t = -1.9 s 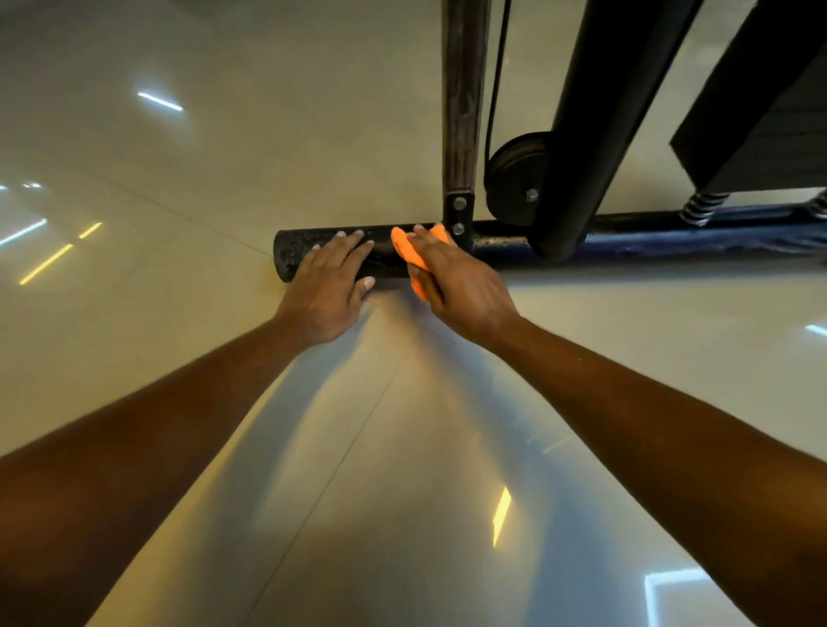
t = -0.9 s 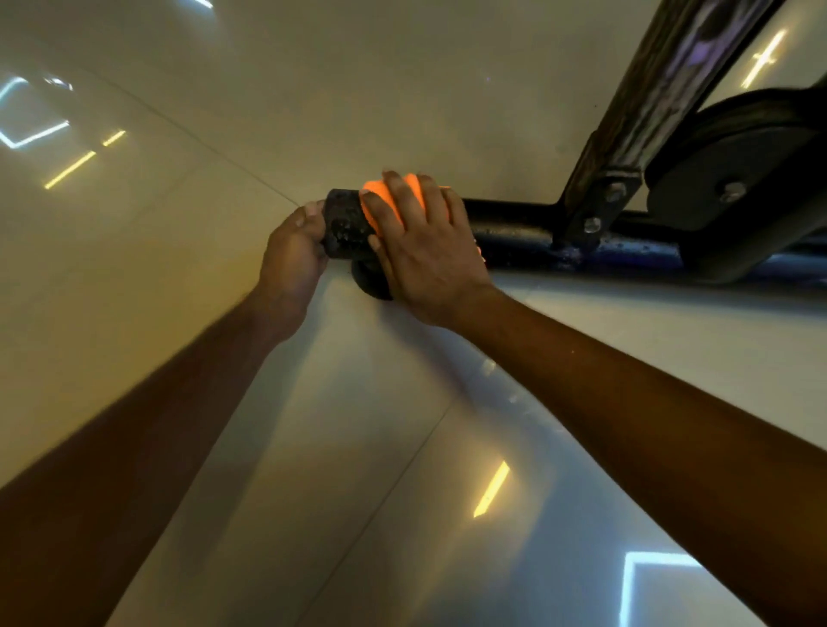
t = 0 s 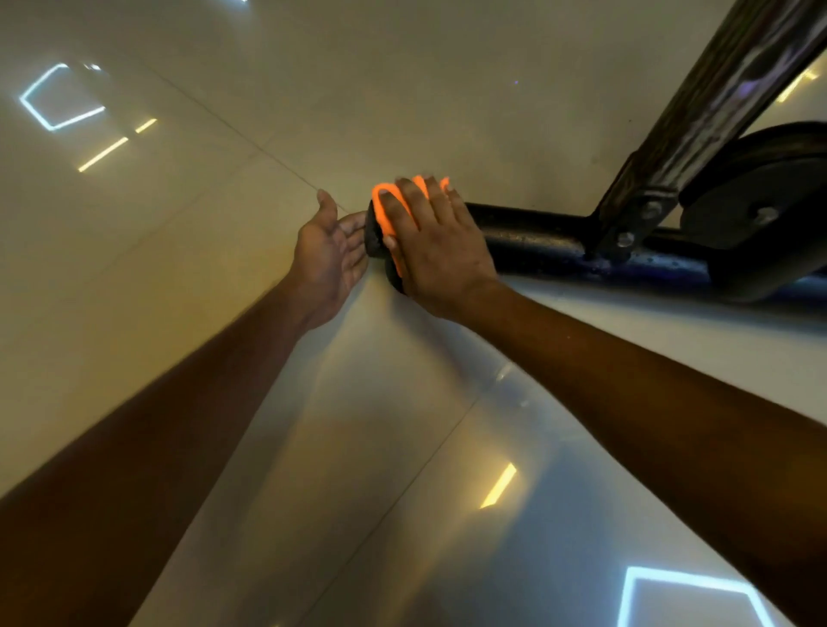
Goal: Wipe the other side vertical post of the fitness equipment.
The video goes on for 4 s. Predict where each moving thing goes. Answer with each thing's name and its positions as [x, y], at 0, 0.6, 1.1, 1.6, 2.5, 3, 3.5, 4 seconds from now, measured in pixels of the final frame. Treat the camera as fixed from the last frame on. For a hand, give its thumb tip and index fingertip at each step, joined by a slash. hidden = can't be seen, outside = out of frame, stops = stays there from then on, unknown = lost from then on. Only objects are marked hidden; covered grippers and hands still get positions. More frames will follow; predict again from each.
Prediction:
orange cleaning cloth: [406, 209] [396, 203] [460, 215] [520, 220] [543, 244] [638, 293] [623, 268] [626, 258]
left hand: [319, 189]/[379, 215] [325, 191]/[376, 217] [395, 227]/[384, 194] [443, 243]/[446, 199] [481, 249]/[477, 202] [552, 245]/[553, 198] [536, 248]/[541, 205] [541, 248]/[549, 205]
right hand: [391, 233]/[392, 185] [373, 232]/[374, 183] [434, 233]/[440, 190] [475, 243]/[486, 201] [546, 285]/[531, 227] [648, 295]/[670, 250] [599, 274]/[662, 232] [631, 250]/[655, 235]

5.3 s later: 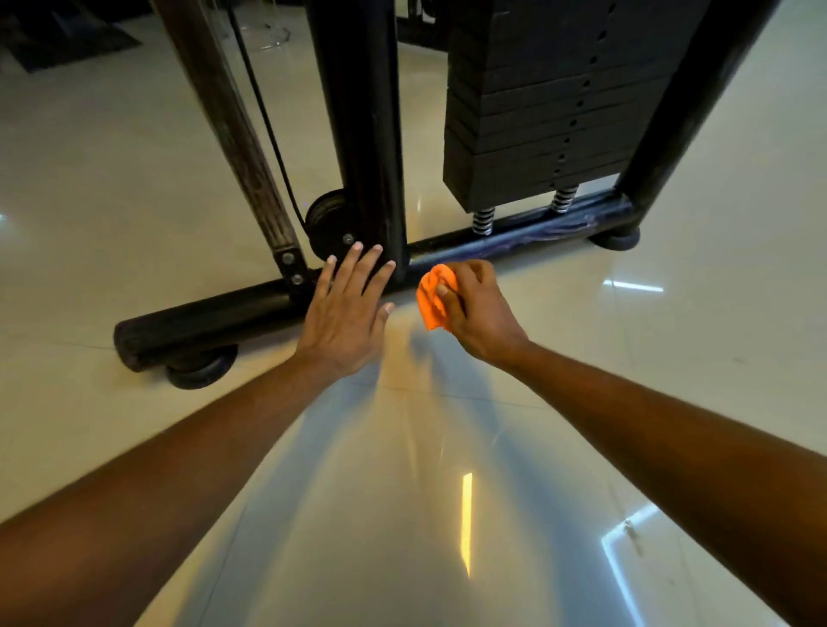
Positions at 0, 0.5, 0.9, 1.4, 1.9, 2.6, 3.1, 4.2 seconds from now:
orange cleaning cloth: [435, 295] [459, 231] [436, 272] [444, 247] [441, 249] [432, 249] [458, 268] [501, 244]
left hand: [390, 303]/[387, 257] [407, 258]/[404, 205] [411, 261]/[410, 220] [399, 262]/[402, 225] [403, 264]/[403, 226] [397, 274]/[402, 232] [397, 308]/[411, 264] [460, 247]/[456, 227]
right hand: [439, 286]/[441, 272] [452, 247]/[463, 213] [432, 275]/[440, 239] [415, 260]/[416, 235] [440, 254]/[440, 228] [434, 263]/[430, 233] [462, 274]/[450, 255] [495, 250]/[509, 217]

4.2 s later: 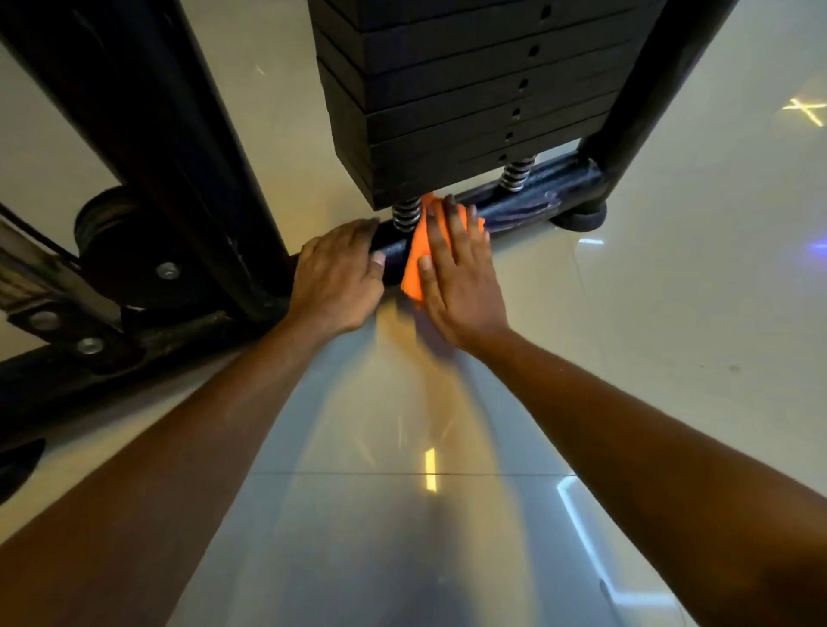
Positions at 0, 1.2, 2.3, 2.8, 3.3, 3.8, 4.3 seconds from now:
orange cleaning cloth: [433, 246] [455, 213] [475, 213] [553, 219] [570, 171] [543, 189] [557, 177]
left hand: [375, 253]/[368, 222] [409, 248]/[381, 228] [412, 255]/[381, 229] [487, 259]/[469, 219] [506, 226]/[478, 189] [486, 212]/[479, 188] [507, 212]/[485, 184]
right hand: [425, 256]/[441, 205] [440, 240]/[438, 198] [454, 245]/[460, 196] [548, 237]/[527, 209] [561, 184]/[554, 154] [521, 200]/[542, 164] [537, 205]/[538, 164]

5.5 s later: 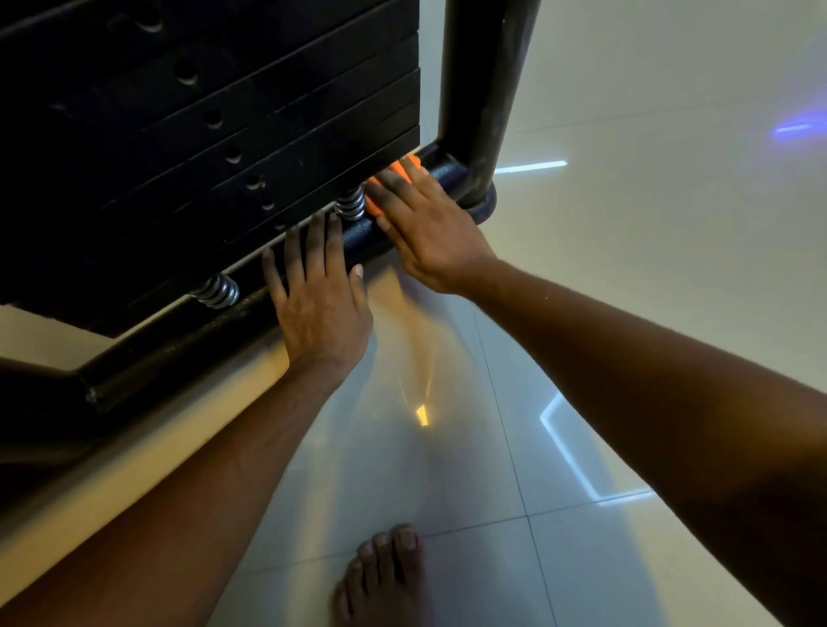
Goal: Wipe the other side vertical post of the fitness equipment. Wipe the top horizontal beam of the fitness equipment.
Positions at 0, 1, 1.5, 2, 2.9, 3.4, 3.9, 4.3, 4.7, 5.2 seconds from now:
orange cleaning cloth: [393, 184] [426, 169] [410, 192] [393, 187] [421, 226] hidden hidden hidden hidden hidden
left hand: [351, 266]/[322, 215] [354, 256]/[320, 212] [348, 257]/[318, 212] [348, 257]/[319, 213] [352, 292]/[328, 244] unknown
right hand: [378, 210]/[367, 174] [419, 202]/[420, 146] [388, 239]/[398, 180] [389, 214]/[379, 168] [417, 251]/[404, 223] unknown

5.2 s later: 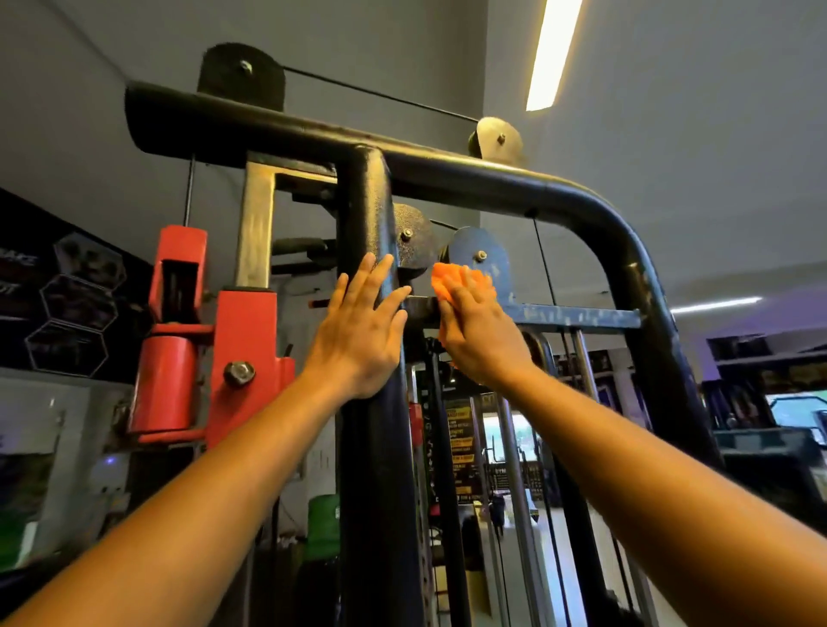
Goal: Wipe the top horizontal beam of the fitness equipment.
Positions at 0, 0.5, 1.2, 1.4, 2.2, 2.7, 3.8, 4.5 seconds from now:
orange cleaning cloth: [459, 287] [428, 301] [459, 308] [506, 286] [496, 288] [484, 260] [492, 262] [498, 299]
left hand: [403, 310]/[407, 282] [402, 310]/[403, 274] [408, 319]/[401, 278] [436, 332]/[422, 288] [455, 279]/[447, 244] [447, 284]/[444, 240] [457, 297]/[451, 248] [461, 305]/[464, 264]
right hand: [438, 300]/[447, 261] [411, 335]/[415, 288] [456, 328]/[450, 289] [504, 298]/[502, 260] [479, 305]/[484, 262] [467, 284]/[466, 244] [483, 276]/[487, 236] [492, 333]/[486, 291]

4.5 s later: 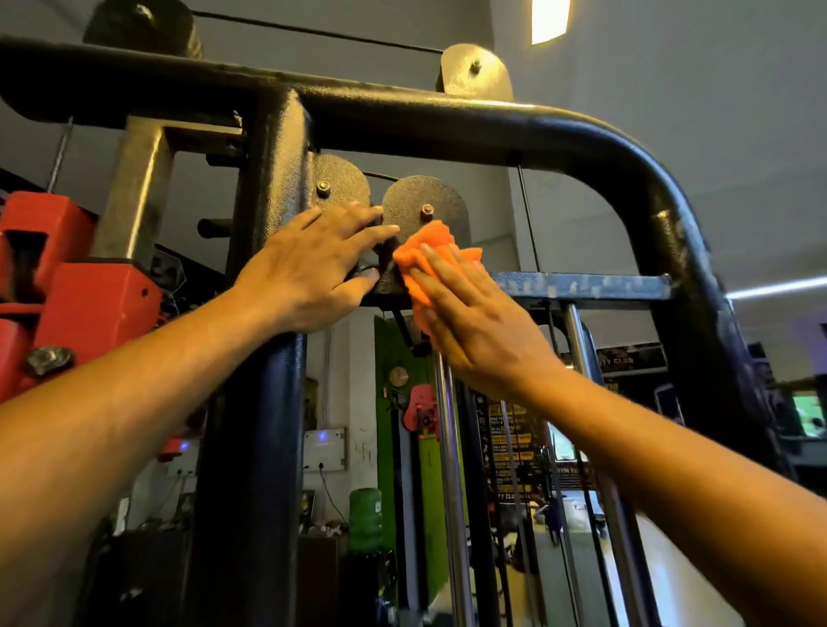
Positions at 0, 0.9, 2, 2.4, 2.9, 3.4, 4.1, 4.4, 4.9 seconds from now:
orange cleaning cloth: [433, 262] [537, 281] [610, 282] [649, 280] [713, 244] [680, 231] [698, 252] [697, 233] [709, 244]
left hand: [379, 273]/[393, 220] [427, 290]/[444, 244] [548, 301]/[551, 254] [605, 302]/[599, 260] [629, 293]/[627, 258] [648, 251]/[636, 238] [650, 193]/[663, 230] [656, 194]/[668, 232] [651, 191]/[654, 235]
right hand: [426, 308]/[418, 253] [525, 297]/[537, 247] [596, 298]/[601, 254] [640, 301]/[641, 253] [701, 258]/[712, 208] [671, 237]/[700, 194] [682, 258]/[708, 210] [687, 241]/[701, 200] [671, 261]/[682, 208]

